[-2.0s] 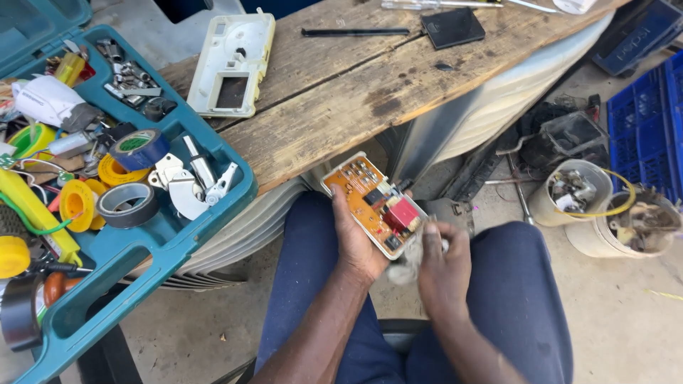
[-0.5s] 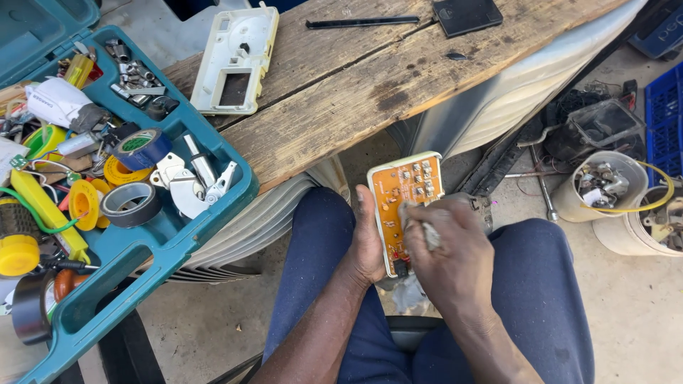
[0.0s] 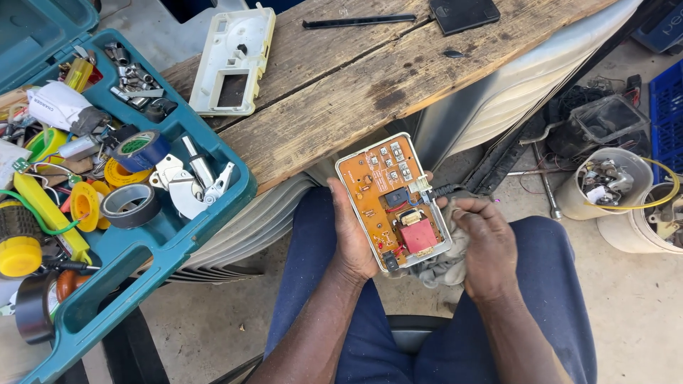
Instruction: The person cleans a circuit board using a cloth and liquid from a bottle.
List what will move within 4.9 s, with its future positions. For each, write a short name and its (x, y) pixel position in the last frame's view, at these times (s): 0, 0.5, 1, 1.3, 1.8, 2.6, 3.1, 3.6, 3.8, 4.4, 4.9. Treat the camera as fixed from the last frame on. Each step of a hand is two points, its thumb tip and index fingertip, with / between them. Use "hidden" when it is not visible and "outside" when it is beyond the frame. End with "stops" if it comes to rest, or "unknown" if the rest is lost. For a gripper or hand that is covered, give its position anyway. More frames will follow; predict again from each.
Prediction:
orange circuit board in white casing: (393, 204) (391, 202) (390, 200) (390, 200) (390, 199) (406, 203) (407, 207) (403, 210) (397, 215) (394, 212) (381, 204)
grey cloth rag: (444, 259) (439, 262) (436, 262) (436, 261) (412, 246) (409, 245) (421, 231) (411, 207) (434, 258) (464, 245) (440, 279)
left hand: (329, 186)/(410, 160) (326, 187)/(410, 162) (326, 187)/(412, 161) (325, 186)/(416, 167) (335, 183)/(413, 177) (367, 178)/(419, 185) (371, 174)/(411, 168) (359, 185)/(417, 179) (346, 183)/(412, 175) (344, 175)/(410, 169) (334, 174)/(390, 162)
right hand: (464, 214)/(463, 204) (460, 213)/(462, 205) (453, 214)/(454, 206) (455, 215)/(456, 206) (398, 239)/(397, 227) (389, 228)/(386, 228) (407, 210)/(405, 210) (407, 211)/(404, 201) (429, 216)/(426, 203) (482, 204)/(476, 192) (433, 222)/(421, 233)

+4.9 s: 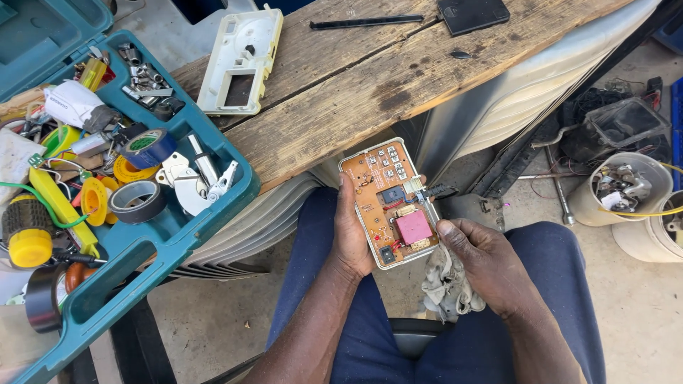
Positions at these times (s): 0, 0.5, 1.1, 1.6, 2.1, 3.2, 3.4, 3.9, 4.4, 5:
orange circuit board in white casing: (390, 204) (402, 202) (397, 188) (388, 190) (417, 198) (405, 190) (414, 198) (420, 201) (427, 206) (426, 207)
grey cloth rag: (448, 281) (442, 274) (444, 279) (446, 295) (464, 270) (468, 247) (455, 239) (445, 234) (440, 253) (430, 261)
left hand: (343, 173)/(399, 162) (364, 173)/(401, 175) (376, 174)/(403, 199) (383, 178)/(422, 186) (393, 172)/(415, 176) (382, 170)/(400, 162) (392, 174)/(407, 166) (411, 180)/(424, 170) (415, 184)/(426, 173) (415, 184)/(428, 183)
right hand: (442, 222)/(429, 233) (444, 216)/(431, 222) (441, 242)/(431, 207) (429, 252)/(415, 216) (457, 204)/(452, 199) (503, 189)/(493, 196) (459, 201)/(470, 183) (444, 205)/(446, 199) (427, 205)/(424, 203) (445, 207)/(442, 190)

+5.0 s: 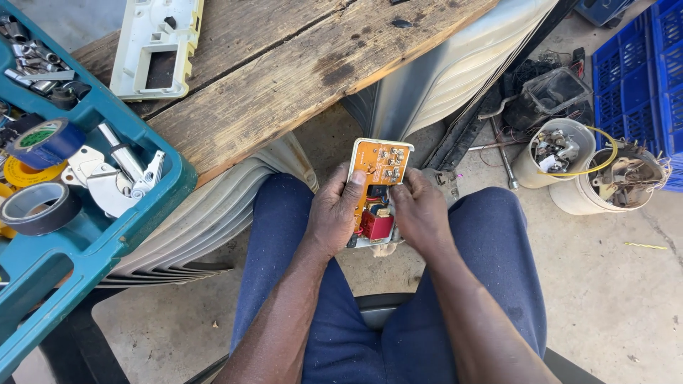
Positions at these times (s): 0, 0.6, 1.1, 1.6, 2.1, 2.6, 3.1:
orange circuit board in white casing: (377, 193) (364, 192) (363, 192) (370, 193) (369, 194) (360, 190) (377, 198)
grey cloth rag: (387, 245) (396, 228) (396, 220) (392, 222) (375, 249) (411, 212) (410, 206)
left hand: (363, 171)/(377, 168) (356, 163)/(372, 175) (354, 161)/(368, 181) (362, 168)/(374, 183) (355, 168)/(368, 179) (345, 164)/(365, 177) (365, 173)/(380, 185)
right hand: (397, 190)/(394, 173) (387, 192)/(393, 191) (396, 189)/(393, 178) (387, 192)/(400, 181) (381, 188)/(381, 182) (418, 173)/(408, 163) (399, 169)/(399, 159)

